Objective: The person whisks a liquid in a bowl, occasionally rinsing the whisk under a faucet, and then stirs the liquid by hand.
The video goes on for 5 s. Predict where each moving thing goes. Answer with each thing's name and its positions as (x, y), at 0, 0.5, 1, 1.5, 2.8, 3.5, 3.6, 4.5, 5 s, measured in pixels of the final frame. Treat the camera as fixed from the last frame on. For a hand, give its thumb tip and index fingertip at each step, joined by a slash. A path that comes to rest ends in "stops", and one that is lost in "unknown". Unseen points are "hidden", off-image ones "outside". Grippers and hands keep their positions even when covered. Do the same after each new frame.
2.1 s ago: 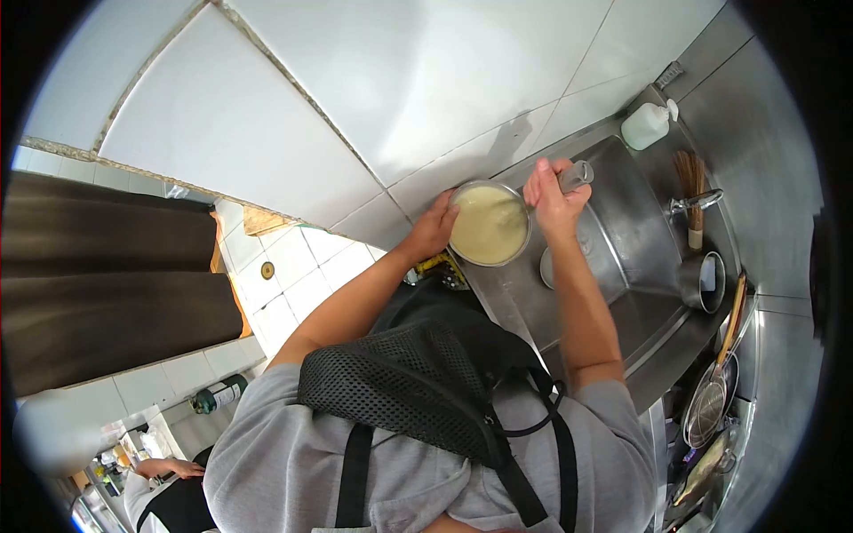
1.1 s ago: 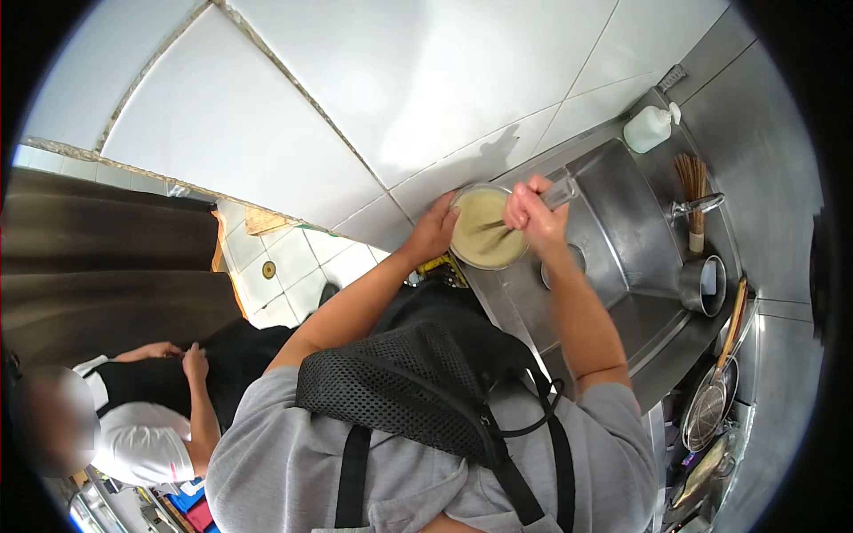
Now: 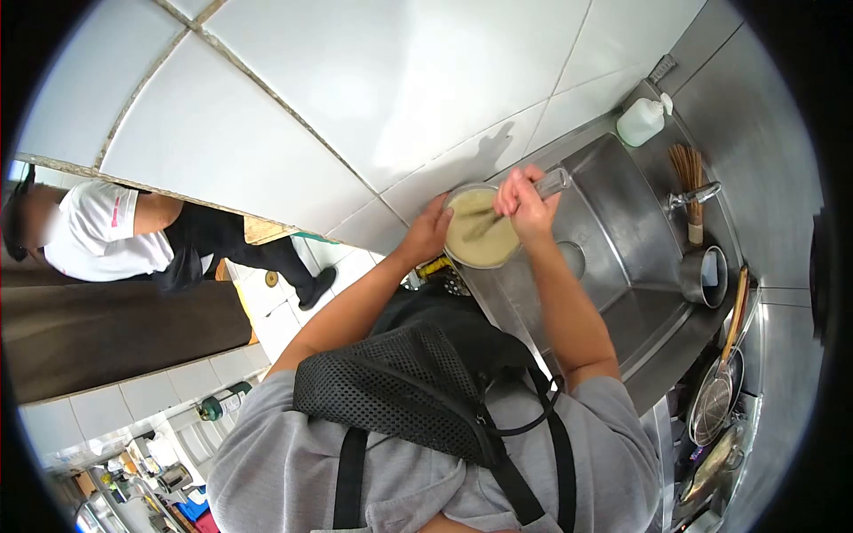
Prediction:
right hand: (514, 166)/(522, 189) (522, 153)/(534, 179) (525, 146)/(531, 171) (504, 163)/(513, 183) (515, 157)/(527, 179) (533, 149)/(537, 171) (542, 150)/(542, 174) (530, 159)/(535, 182) (543, 151)/(545, 171)

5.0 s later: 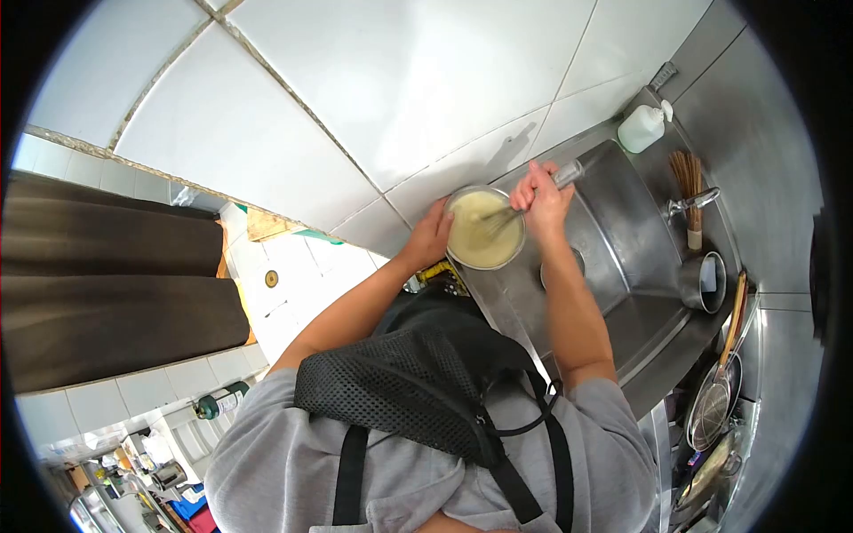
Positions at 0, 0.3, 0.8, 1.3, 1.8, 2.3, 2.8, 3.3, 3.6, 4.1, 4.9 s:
metal balloon whisk: (529, 199) (534, 201) (539, 191) (535, 192) (521, 194) (521, 197) (524, 198) (522, 197) (524, 200) (518, 225) (531, 239)
left hand: (451, 211)/(450, 194) (452, 211)/(451, 191) (452, 212)/(450, 191) (452, 211)/(451, 192) (452, 212)/(450, 192) (451, 211)/(449, 193) (452, 211)/(449, 193) (452, 212)/(451, 193) (451, 212)/(451, 194) (451, 213)/(450, 196) (457, 259)/(455, 241)
right hand: (545, 154)/(547, 174) (543, 150)/(546, 172) (546, 143)/(547, 166) (558, 144)/(554, 169) (534, 147)/(533, 169) (529, 151)/(531, 172) (536, 152)/(541, 176) (537, 147)/(540, 166) (537, 148)/(540, 169) (518, 191)/(525, 210) (541, 203)/(544, 218)

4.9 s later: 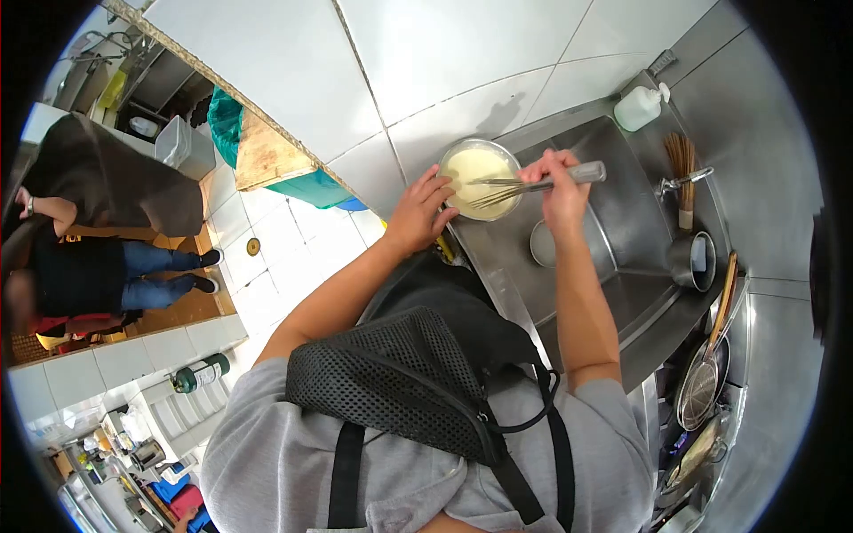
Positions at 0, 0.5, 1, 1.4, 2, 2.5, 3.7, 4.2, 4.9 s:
metal balloon whisk: (533, 185) (595, 139) (616, 133) (562, 144) (522, 163) (524, 164) (537, 151) (537, 154) (519, 157)
right hand: (545, 150)/(547, 166) (654, 93)/(646, 118) (676, 75)/(669, 108) (600, 90)/(591, 117) (554, 105)/(555, 135) (569, 111)/(563, 136) (582, 103)/(580, 126) (566, 97)/(569, 119) (543, 101)/(547, 124)

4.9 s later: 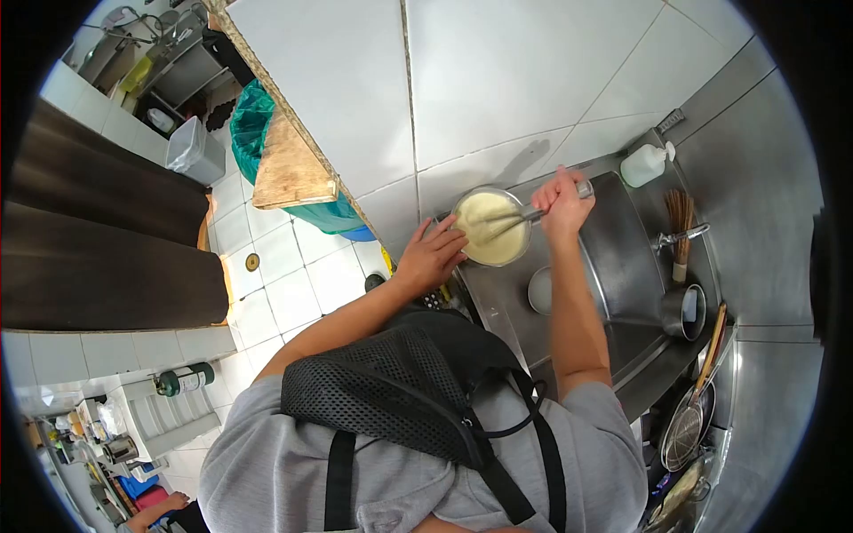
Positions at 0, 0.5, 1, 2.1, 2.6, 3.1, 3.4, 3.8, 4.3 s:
metal balloon whisk: (534, 212) (541, 202) (549, 201) (545, 212) (529, 206) (548, 202) (546, 204) (531, 206) (538, 204)
right hand: (562, 162)/(563, 183) (579, 159)/(580, 180) (573, 153)/(578, 174) (563, 160)/(570, 177) (549, 162)/(555, 180) (570, 157)/(577, 174) (571, 157)/(577, 173) (555, 167)/(561, 185) (538, 160)/(548, 178)

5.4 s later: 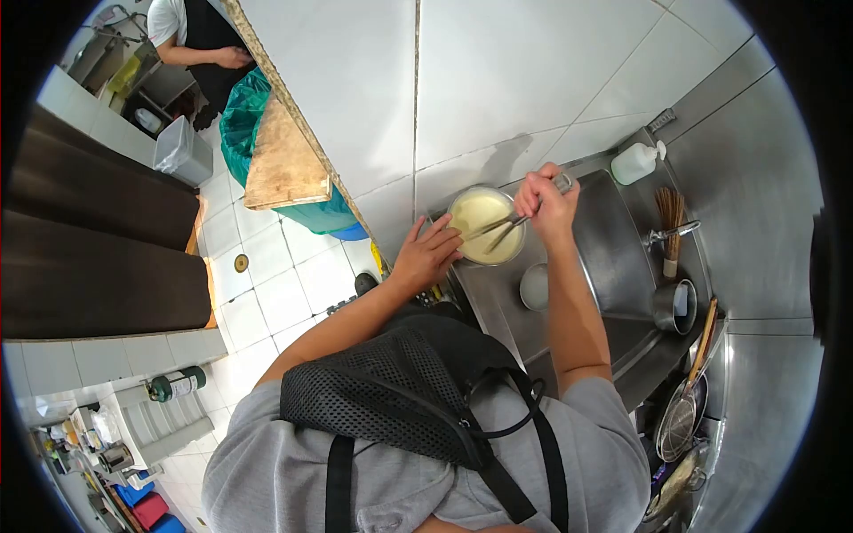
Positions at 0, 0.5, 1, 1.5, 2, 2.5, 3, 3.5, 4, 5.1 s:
metal balloon whisk: (522, 215) (537, 204) (534, 204) (532, 210) (524, 212) (523, 205) (545, 206) (545, 208) (535, 211) (538, 210)
right hand: (529, 173)/(539, 184) (546, 160)/(552, 174) (536, 166)/(542, 179) (539, 161)/(549, 178) (534, 164)/(545, 187) (546, 159)/(546, 183) (568, 160)/(564, 184) (572, 154)/(566, 180) (554, 165)/(552, 189) (561, 160)/(562, 185)

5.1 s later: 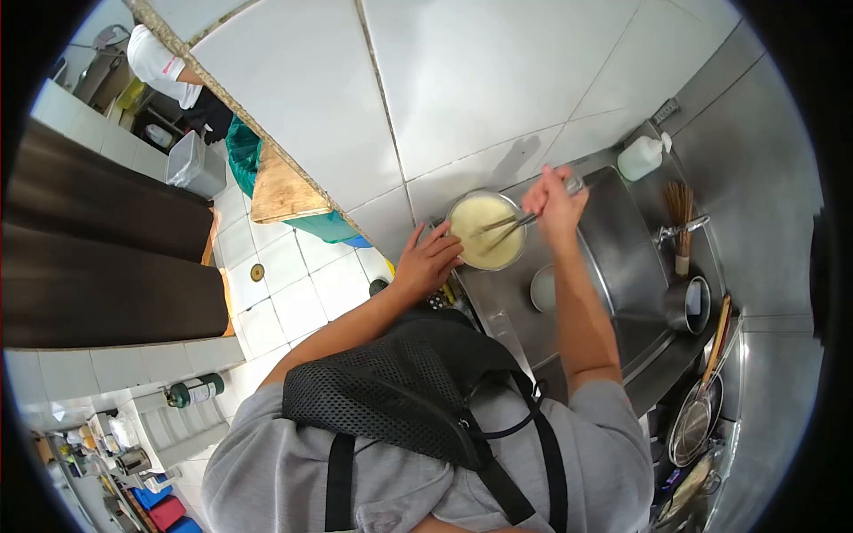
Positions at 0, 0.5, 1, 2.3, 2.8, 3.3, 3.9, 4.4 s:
metal balloon whisk: (533, 213) (529, 212) (532, 208) (554, 205) (546, 218) (531, 217) (536, 216) (532, 209)
right hand: (554, 161)/(556, 186) (550, 160)/(553, 183) (556, 160)/(556, 179) (566, 165)/(567, 180) (550, 178)/(556, 190) (543, 177)/(547, 190) (537, 182)/(546, 196) (547, 169)/(551, 183)

